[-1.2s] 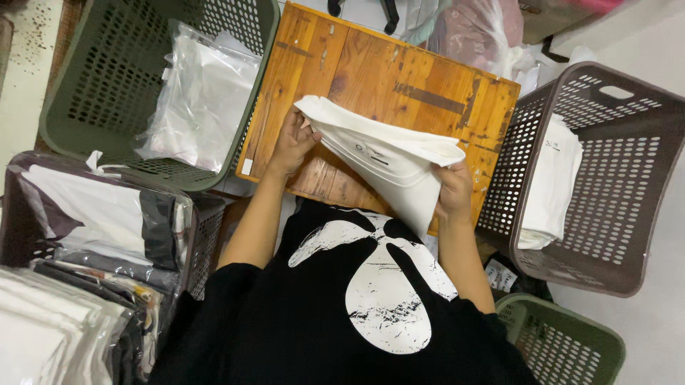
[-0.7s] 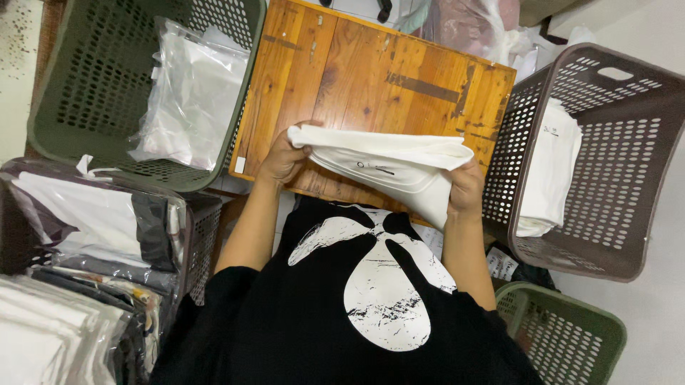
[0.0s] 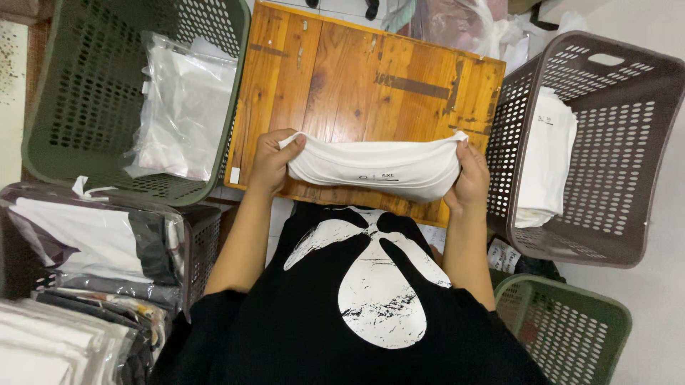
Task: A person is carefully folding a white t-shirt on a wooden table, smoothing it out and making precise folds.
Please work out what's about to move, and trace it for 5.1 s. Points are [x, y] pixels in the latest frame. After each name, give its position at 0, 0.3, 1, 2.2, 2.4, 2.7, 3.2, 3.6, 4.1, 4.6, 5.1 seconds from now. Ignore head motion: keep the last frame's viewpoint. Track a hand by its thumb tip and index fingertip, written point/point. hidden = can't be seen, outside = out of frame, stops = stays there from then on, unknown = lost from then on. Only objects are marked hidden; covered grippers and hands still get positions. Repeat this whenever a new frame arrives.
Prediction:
white folded t-shirt: [375, 169] [371, 139] [365, 128] [369, 117] [372, 113] [377, 111] [386, 121] stops
left hand: [304, 137]/[305, 145] [312, 68]/[315, 89] [321, 166]/[312, 165] [317, 187]/[315, 180] [297, 122]/[291, 117] [303, 98]/[301, 100] [316, 152]/[308, 126] [317, 141]/[324, 135] [305, 154]/[305, 130] [325, 154]/[318, 131] [306, 149]/[297, 131]
right hand: [460, 141]/[453, 149] [449, 93]/[435, 97] [397, 180]/[408, 176] [393, 172]/[393, 149] [372, 174]/[385, 160] [362, 183]/[370, 172] [381, 187]/[387, 174] [385, 185]/[386, 181] [385, 190]/[394, 179] [392, 184]/[405, 162] [410, 188]/[431, 169]

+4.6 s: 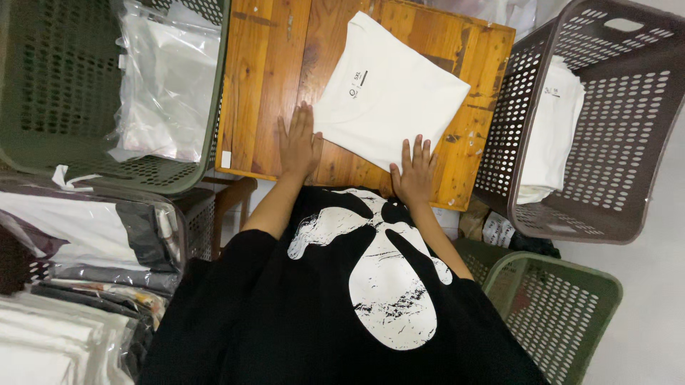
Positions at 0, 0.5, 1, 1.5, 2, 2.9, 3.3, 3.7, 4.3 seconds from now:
left hand: [321, 133]/[312, 108] [301, 128]/[290, 109] [316, 138]/[307, 125] [316, 123]/[314, 114] [320, 112]/[318, 114] [295, 109]/[294, 104] [348, 134]/[351, 109] [302, 112]/[303, 112] [302, 120]/[298, 112]
right hand: [392, 163]/[406, 140] [411, 168]/[433, 148] [378, 164]/[388, 143] [386, 165]/[387, 162] [386, 163]/[386, 158] [374, 167]/[373, 153] [390, 144]/[404, 122] stops

